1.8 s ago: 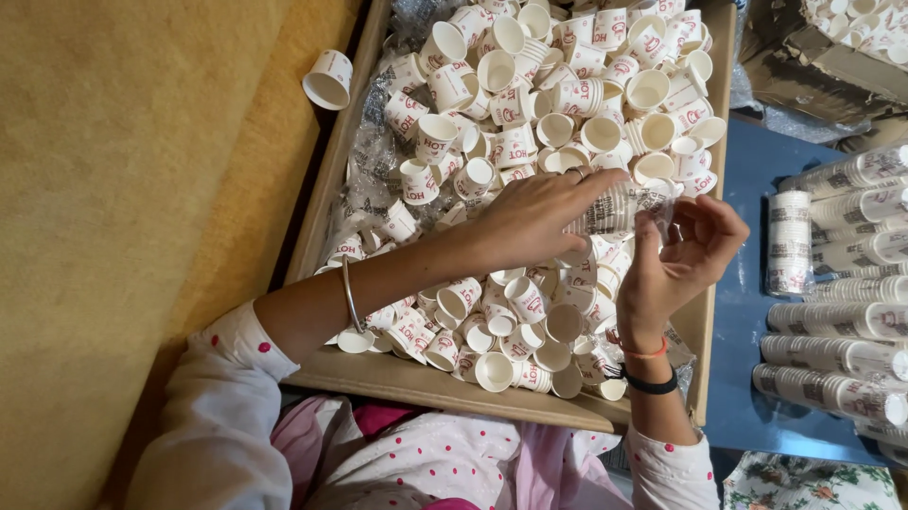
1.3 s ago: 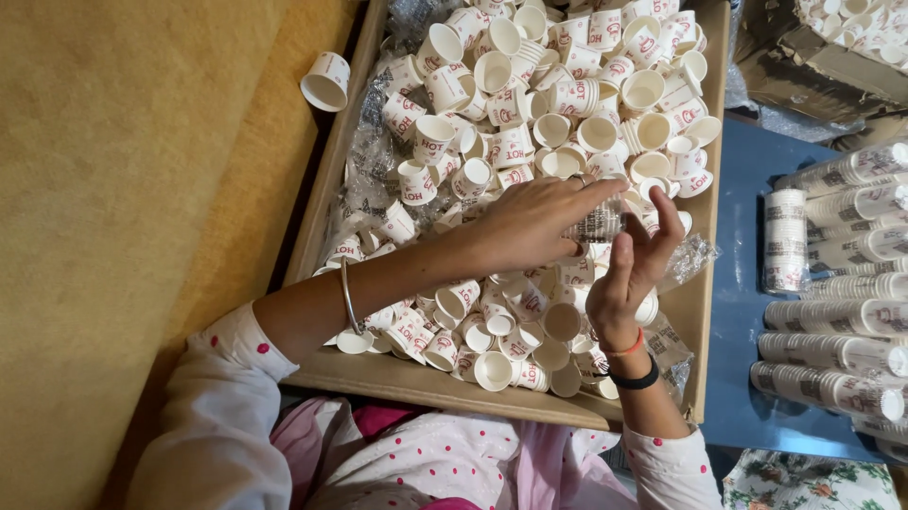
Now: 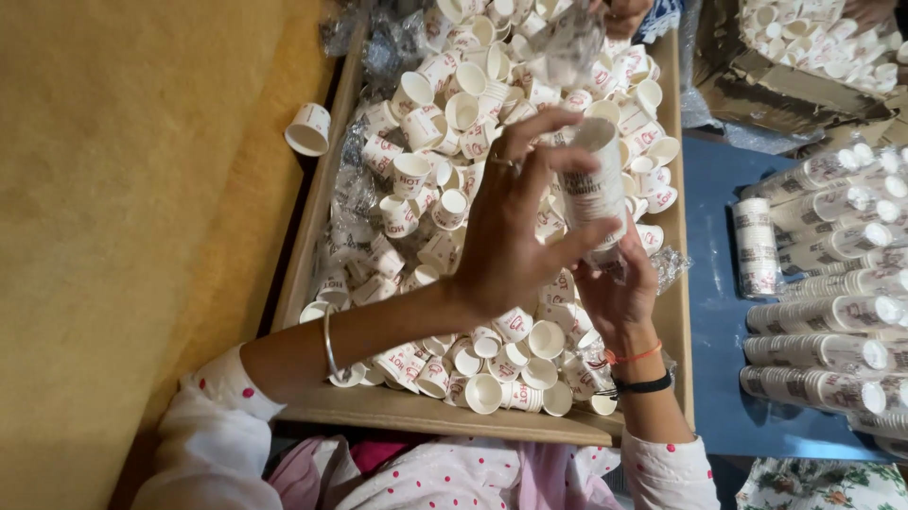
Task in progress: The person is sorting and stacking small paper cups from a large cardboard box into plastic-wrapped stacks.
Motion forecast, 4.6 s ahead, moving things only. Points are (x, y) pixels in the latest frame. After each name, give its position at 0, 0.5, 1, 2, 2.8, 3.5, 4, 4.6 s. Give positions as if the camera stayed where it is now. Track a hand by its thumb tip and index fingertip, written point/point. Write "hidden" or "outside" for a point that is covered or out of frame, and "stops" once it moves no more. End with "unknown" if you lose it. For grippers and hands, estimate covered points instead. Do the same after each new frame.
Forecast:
plastic-wrapped stack of paper cups: (596, 187) (615, 173) (608, 169) (795, 205) (774, 335) stops
white paper cup with red print: hidden hidden hidden hidden hidden hidden (428, 301) (534, 242)
right hand: (628, 241)/(601, 191) (639, 224)/(623, 190) (637, 220)/(617, 188) (787, 248)/(855, 226) (621, 295)/(635, 249) (390, 354)/(362, 321) (432, 325)/(412, 277) (552, 242)/(544, 185)

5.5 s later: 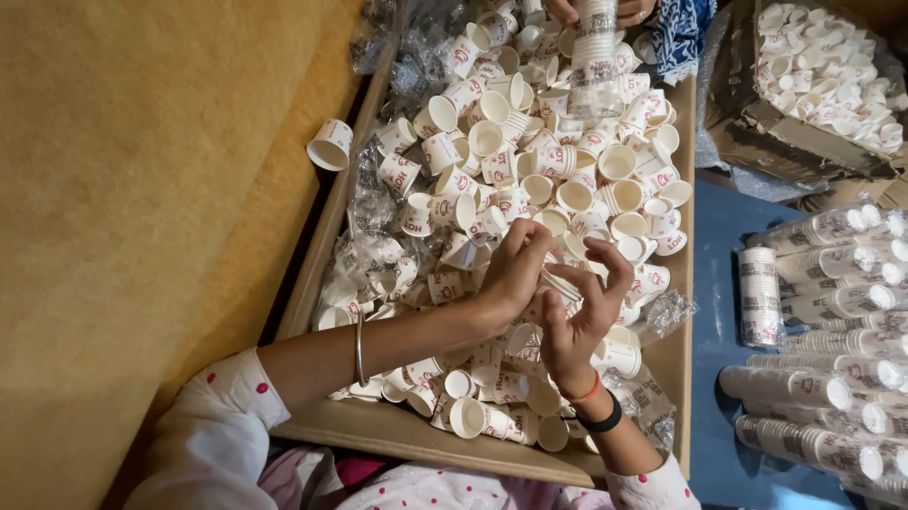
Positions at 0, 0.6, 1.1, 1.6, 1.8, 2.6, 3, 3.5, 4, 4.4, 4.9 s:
unwrapped stack of nested paper cups: (558, 283) (586, 259) (565, 238) hidden hidden hidden (549, 245) (545, 249) (541, 253) (540, 237) (539, 227)
white paper cup with red print: hidden hidden hidden hidden hidden (587, 245) (563, 244) (612, 235) (607, 247) (594, 230) (602, 229)
white paper cup with red print: hidden hidden hidden hidden hidden hidden hidden hidden (588, 297) (578, 275) (566, 266)
left hand: (548, 233)/(545, 240) (598, 245)/(569, 232) (565, 247)/(538, 240) (550, 289)/(525, 290) (551, 291)/(526, 291) (557, 226)/(509, 235) (571, 244)/(526, 243) (567, 229)/(525, 239) (564, 263)/(545, 241) (553, 242)/(555, 219) (559, 228)/(538, 209)
right hand: (549, 292)/(556, 267) (612, 269)/(591, 265) (616, 224)/(598, 219) (524, 234)/(541, 170) (534, 238)/(519, 205) (568, 267)/(584, 224) (540, 272)/(563, 209) (625, 250)/(616, 204) (634, 251)/(594, 217) (589, 250)/(603, 205) (588, 247)/(600, 215)

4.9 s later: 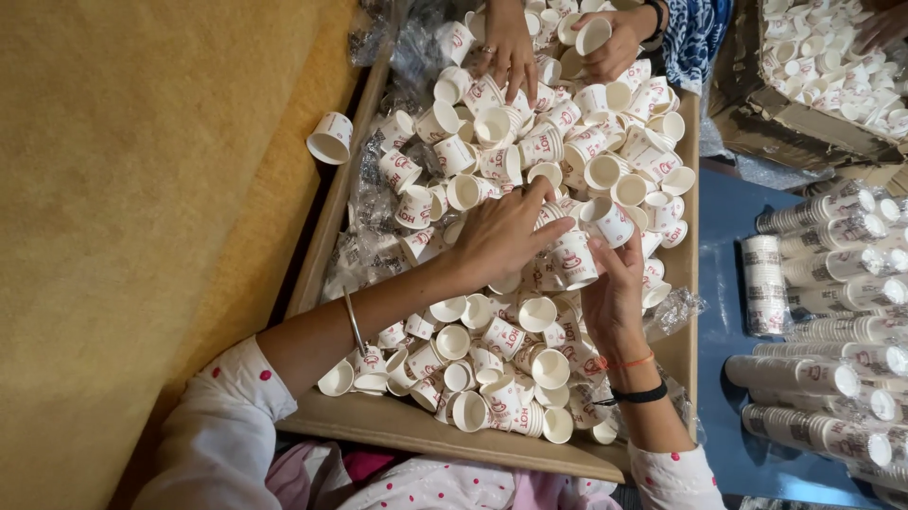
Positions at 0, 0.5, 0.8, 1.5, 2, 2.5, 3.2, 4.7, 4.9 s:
unwrapped stack of nested paper cups: (546, 220) (541, 214) (545, 227) (547, 247) (549, 229) (551, 234) (558, 198) (552, 189) (560, 198)
white paper cup with red print: (610, 222) (628, 232) (672, 234) (594, 243) (640, 222) (578, 233) hidden hidden hidden
white paper cup with red print: (573, 259) (567, 258) (590, 239) hidden hidden hidden hidden hidden hidden
white paper cup with red print: hidden hidden hidden hidden hidden hidden hidden (498, 283) (586, 252)
left hand: (567, 221)/(545, 201) (554, 214)/(538, 208) (570, 227)/(547, 218) (555, 279)/(553, 235) (567, 257)/(559, 206) (570, 260)/(570, 201) (593, 218)/(587, 155) (586, 201)/(575, 160) (570, 172)/(578, 157)
right hand: (595, 240)/(608, 208) (594, 246)/(600, 214) (625, 241)/(645, 217) (572, 261)/(585, 223) (614, 234)/(640, 211) (598, 242)/(576, 222) (524, 270)/(531, 257) (498, 302)/(507, 265) (555, 258)/(570, 234)

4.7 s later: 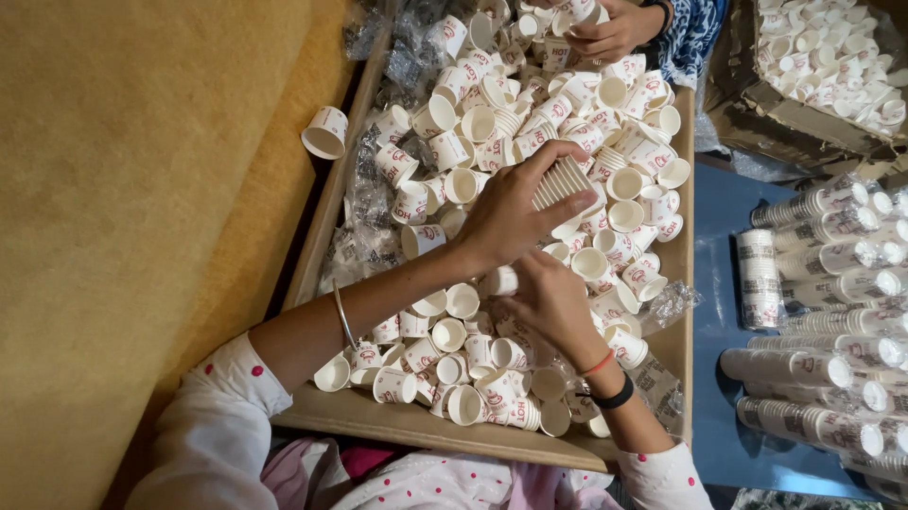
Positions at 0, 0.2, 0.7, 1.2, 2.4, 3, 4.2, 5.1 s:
unwrapped stack of nested paper cups: (558, 188) (566, 197) (560, 231) (561, 231) (559, 236) (537, 189) (541, 229) (562, 264)
white paper cup with red print: (501, 282) (589, 252) (595, 267) (627, 251) hidden hidden hidden hidden
white paper cup with red print: hidden hidden hidden hidden hidden (514, 279) (619, 223) hidden
left hand: (592, 200)/(581, 159) (576, 171)/(584, 157) (570, 206)/(557, 219) (587, 255)/(585, 209) (579, 258)/(579, 214) (566, 208)/(546, 173) (574, 206)/(575, 195) (584, 276)/(583, 248)
right hand: (501, 300)/(510, 264) (559, 258)/(574, 233) (560, 262)/(583, 257) (600, 244)/(633, 228) (553, 266)/(598, 197) (510, 294)/(511, 261) (623, 243)/(638, 209) (588, 249)/(582, 206)

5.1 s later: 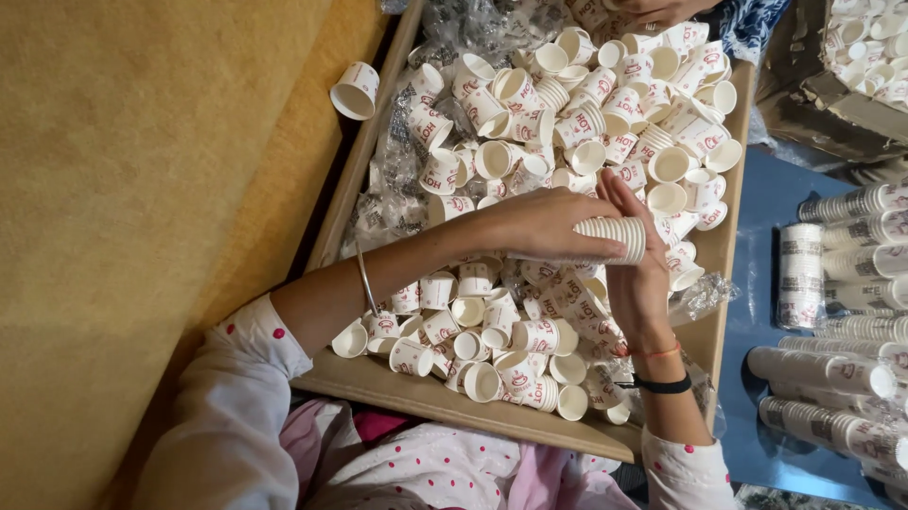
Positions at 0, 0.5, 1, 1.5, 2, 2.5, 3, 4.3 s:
unwrapped stack of nested paper cups: (596, 239) (581, 159) (573, 252) (547, 238) (531, 213) (560, 226) (565, 231) (585, 209)
short stack of paper cups: (533, 392) (533, 392) (525, 383) (517, 374) (633, 221) hidden hidden hidden
left hand: (620, 253)/(619, 224) (606, 170)/(615, 122) (592, 261)/(597, 235) (585, 218)/(573, 221) (572, 191)/(566, 192) (582, 219)/(579, 200) (606, 217)/(612, 194) (616, 190)/(612, 175)
right hand: (626, 225)/(623, 178) (542, 260)/(534, 248) (524, 393)/(531, 360) (527, 400)/(513, 360) (618, 244)/(651, 206) (569, 252)/(676, 209) (553, 263)/(653, 197) (471, 328)/(456, 285)

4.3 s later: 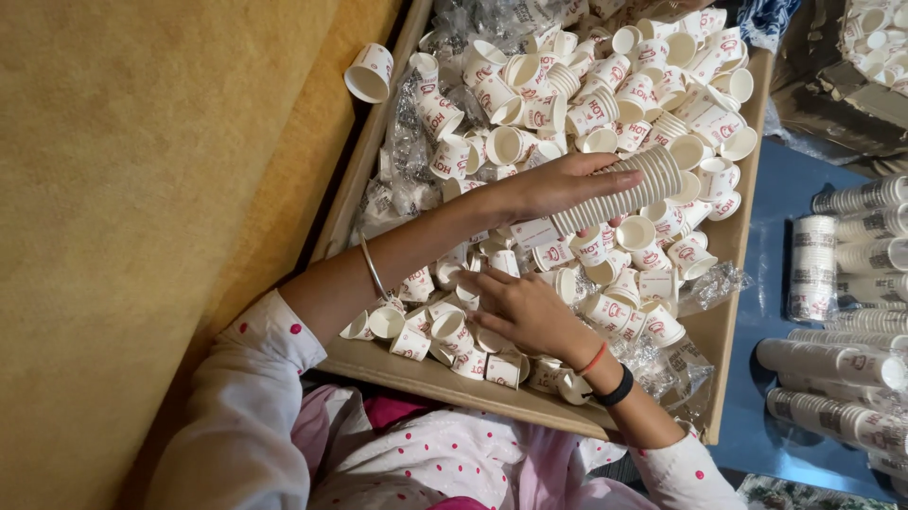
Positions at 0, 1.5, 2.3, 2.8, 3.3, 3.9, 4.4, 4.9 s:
unwrapped stack of nested paper cups: (599, 200) (599, 214) (599, 213) (584, 173) (577, 178) (578, 185) (581, 193) (579, 171)
short stack of paper cups: hidden (445, 315) (492, 315) (521, 315) (611, 256) (567, 328) stops
left hand: (633, 180)/(627, 167) (640, 192)/(635, 186) (642, 191)/(645, 198) (622, 144)/(609, 138) (613, 157)/(611, 162) (612, 159)/(615, 147) (615, 146)/(621, 121) (612, 127)/(606, 104)
right hand: (479, 317)/(465, 274) (476, 343)/(451, 291) (468, 353)/(447, 297) (571, 325)/(536, 298) (694, 210)/(654, 180) (589, 216)/(641, 154) (568, 229)/(662, 143) (545, 305)/(531, 270)

